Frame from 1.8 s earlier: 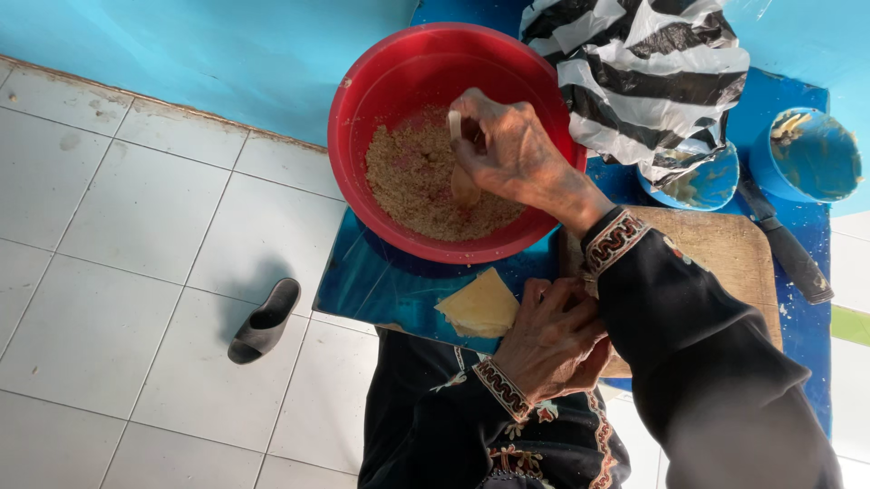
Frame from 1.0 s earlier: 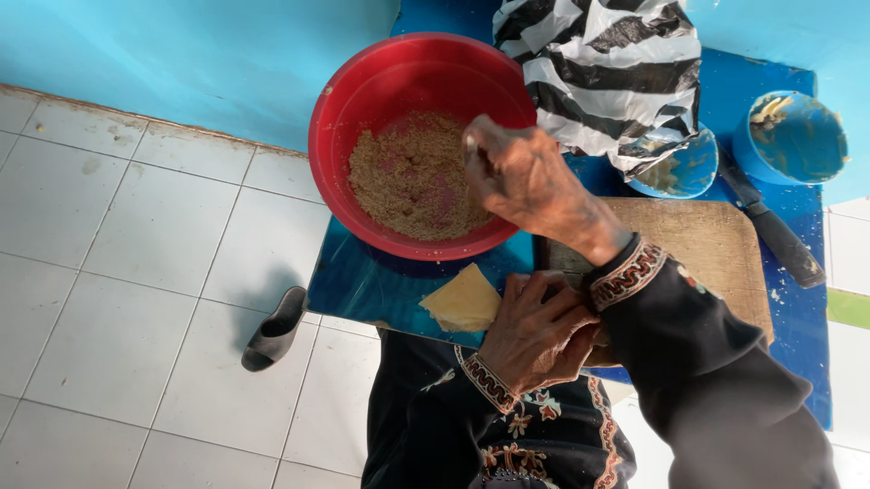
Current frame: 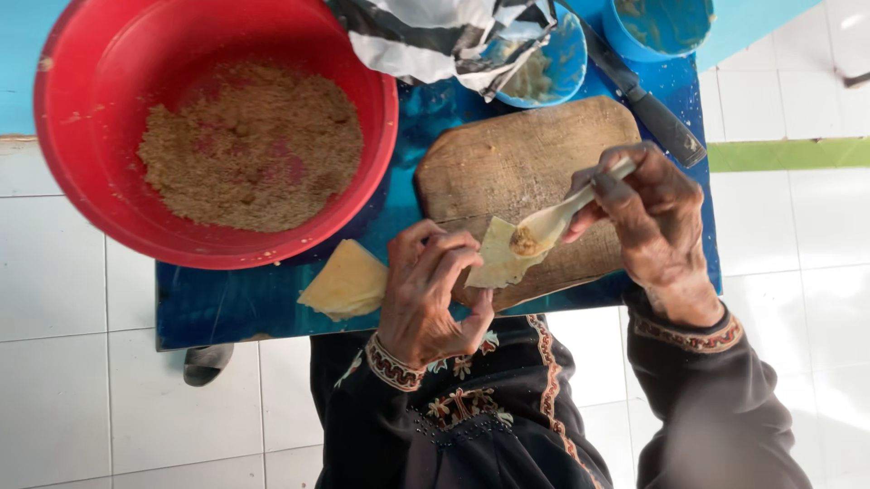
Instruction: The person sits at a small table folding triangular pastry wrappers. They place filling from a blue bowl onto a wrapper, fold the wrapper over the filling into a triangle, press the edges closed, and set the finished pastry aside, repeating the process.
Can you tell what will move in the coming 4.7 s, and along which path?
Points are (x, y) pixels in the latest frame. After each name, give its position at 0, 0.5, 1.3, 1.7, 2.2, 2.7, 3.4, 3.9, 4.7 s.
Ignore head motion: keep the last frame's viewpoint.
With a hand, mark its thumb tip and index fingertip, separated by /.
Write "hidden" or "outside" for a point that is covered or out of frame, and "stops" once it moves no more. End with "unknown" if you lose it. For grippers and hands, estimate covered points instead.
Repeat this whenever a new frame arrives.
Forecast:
white plastic spoon: (564, 213) (525, 253) (518, 268) (476, 184) (287, 201) stops
thin pale yellow pastry wrapper: (500, 255) (500, 255) (500, 255) (500, 255) (500, 255) (497, 251) (488, 250) (487, 247) (484, 240)
left hand: (481, 292)/(475, 260) (467, 288)/(459, 267) (463, 284)/(457, 260) (464, 284)/(454, 259) (463, 280)/(456, 269) (471, 269)/(466, 263) (485, 283)/(484, 268) (480, 277)/(479, 262) (474, 269)/(480, 253)
right hand: (611, 179)/(600, 175) (553, 276)/(558, 269) (556, 299)/(546, 297) (525, 204)/(501, 190) (494, 223)/(483, 194) (532, 253)/(537, 236) (509, 286)/(504, 271) (502, 297)/(499, 264) (490, 262)/(487, 248)

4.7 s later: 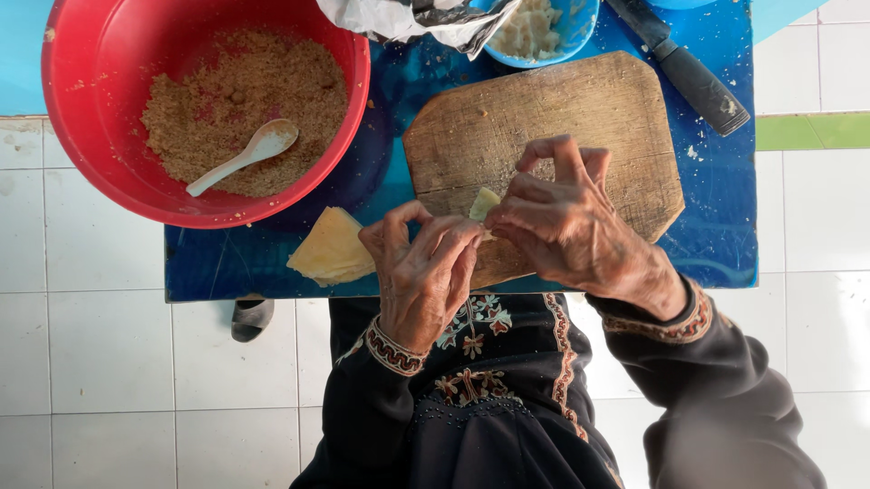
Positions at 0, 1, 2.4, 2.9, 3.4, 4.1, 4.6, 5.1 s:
thin pale yellow pastry wrapper: (484, 212) (480, 210) (482, 207) (475, 205) (472, 173) (403, 164) (383, 163) (383, 163)
thin pale yellow pastry wrapper: hidden hidden hidden hidden hidden hidden (340, 233) (461, 186)
left hand: (476, 243)/(479, 224) (476, 241)/(479, 221) (469, 233)/(467, 210) (449, 233)/(442, 195) (408, 275)/(375, 250) (358, 264)/(298, 233) (366, 259)/(287, 227) (362, 269)/(291, 237)
right hand: (494, 236)/(491, 220) (491, 235)/(492, 216) (491, 239)/(491, 207) (497, 222)/(483, 190) (464, 206)/(459, 128) (427, 197)/(409, 156) (370, 239)/(365, 226) (502, 199)/(500, 184)

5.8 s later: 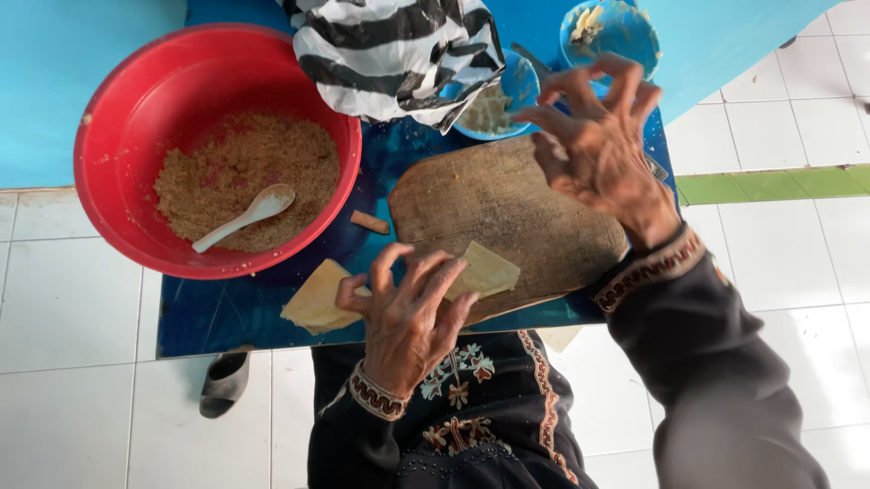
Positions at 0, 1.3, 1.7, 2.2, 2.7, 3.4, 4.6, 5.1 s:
white plastic spoon: (250, 215) (250, 215) (250, 215) (250, 215) (250, 215) (250, 215) (223, 232) (249, 192)
left hand: (472, 297)/(455, 262) (491, 321)/(460, 256) (485, 316)/(464, 281) (481, 312)/(463, 283) (477, 313)/(460, 285) (481, 311)/(461, 284) (497, 296)/(487, 260) (503, 302)/(491, 273)
right hand: (540, 144)/(523, 127) (503, 176)/(514, 144) (486, 294)/(480, 246) (524, 283)/(493, 260) (475, 313)/(466, 262) (526, 156)/(513, 138) (263, 222)/(251, 218) (290, 188)/(291, 193)

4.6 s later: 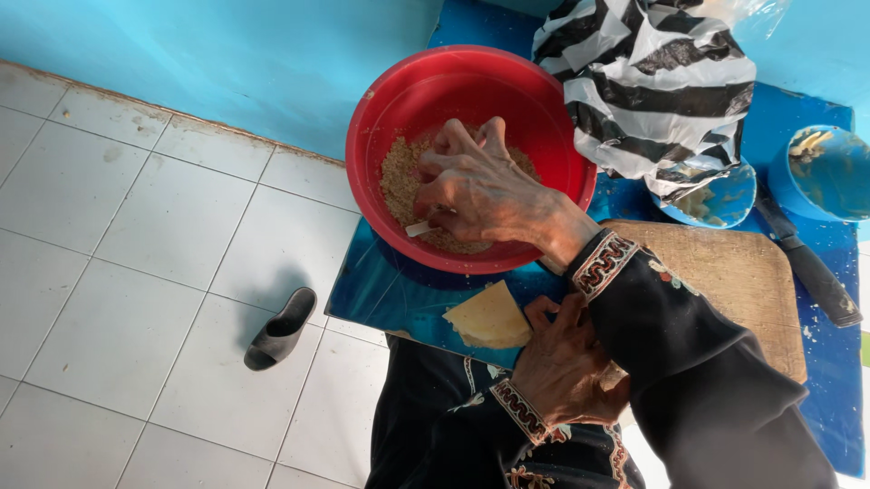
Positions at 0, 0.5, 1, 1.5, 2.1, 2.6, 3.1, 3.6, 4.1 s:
white plastic spoon: (421, 227) (481, 205) (527, 251) (503, 196) (443, 178) (635, 241) (691, 348) (669, 363) (685, 357)
left hand: (640, 377)/(638, 337) (645, 385)/(639, 352) (642, 387)/(632, 345) (645, 388)/(636, 346) (638, 384)/(631, 347) (631, 389)/(629, 356) (605, 380)/(606, 341) (602, 379)/(602, 342) (594, 380)/(601, 343)
right hand: (437, 226)/(429, 219) (491, 209)/(491, 213) (530, 267)/(518, 259) (500, 206)/(499, 203) (457, 146)/(452, 147) (716, 219)/(699, 224) (740, 353)/(740, 340) (708, 387)/(730, 377) (739, 381)/(751, 375)

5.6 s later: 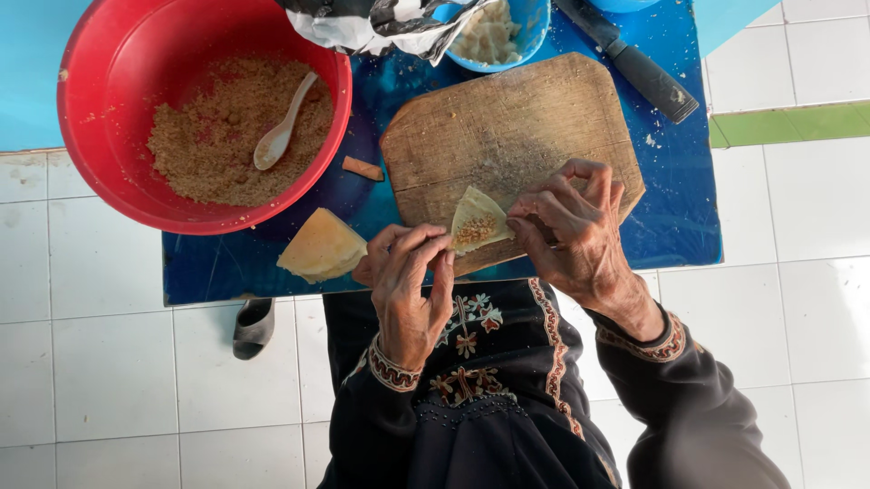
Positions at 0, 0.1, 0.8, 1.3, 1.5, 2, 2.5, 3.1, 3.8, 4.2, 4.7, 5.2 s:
thin pale yellow pastry wrapper: (478, 223) (479, 223) (473, 218) (471, 215) (470, 210) (469, 208) (470, 207) (469, 205) (472, 202) (471, 204) (458, 191) (470, 176)
left hand: (451, 253)/(446, 238) (454, 248)/(449, 235) (469, 246)/(465, 232) (459, 248)/(462, 229) (462, 245)/(462, 229) (460, 241)/(464, 225) (463, 242)/(466, 224) (464, 230)/(461, 213) (462, 232)/(464, 205) (454, 226)/(458, 200) (403, 236)/(380, 211) (326, 259)/(281, 243)
right hand: (511, 226)/(515, 212) (508, 226)/(514, 209) (489, 244)/(490, 230) (483, 274)/(476, 230) (485, 253)/(473, 216) (475, 242)/(478, 226) (483, 247)/(479, 219) (482, 226)/(478, 211) (486, 231)/(477, 202) (493, 217)/(474, 189) (469, 225)/(460, 171) (473, 195)/(454, 145)

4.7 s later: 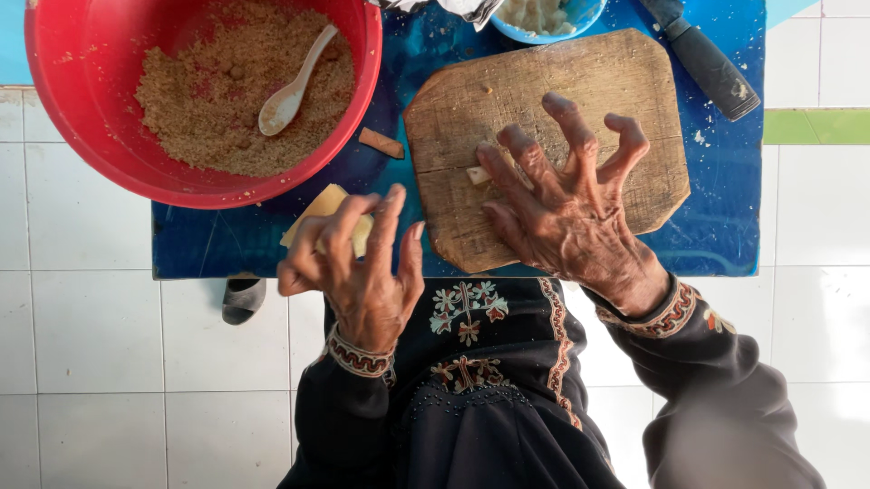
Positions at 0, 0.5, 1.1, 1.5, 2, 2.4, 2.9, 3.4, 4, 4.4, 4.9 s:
thin pale yellow pastry wrapper: (483, 174) (498, 158) (443, 156) (386, 137) stops
thin pale yellow pastry wrapper: hidden hidden hidden hidden (382, 192) (502, 179) (514, 206) stops
left hand: (419, 219)/(397, 190) (333, 237)/(285, 216) (360, 252)/(291, 190) (347, 247)/(291, 195) (349, 233)/(276, 183) (361, 254)/(311, 210) (505, 240)/(489, 206) (505, 262)/(484, 209) (507, 264)/(485, 209) (503, 265)/(486, 212) (502, 263)/(479, 218)
right hand: (489, 211)/(487, 151) (498, 179)/(484, 121) (444, 169)/(442, 136) (363, 242)/(352, 214) (404, 185)/(396, 172) (529, 204)/(513, 183) (566, 117)/(573, 66) (540, 79)/(549, 42) (574, 64)/(586, 37) (540, 195)/(529, 158) (515, 246)/(507, 200)

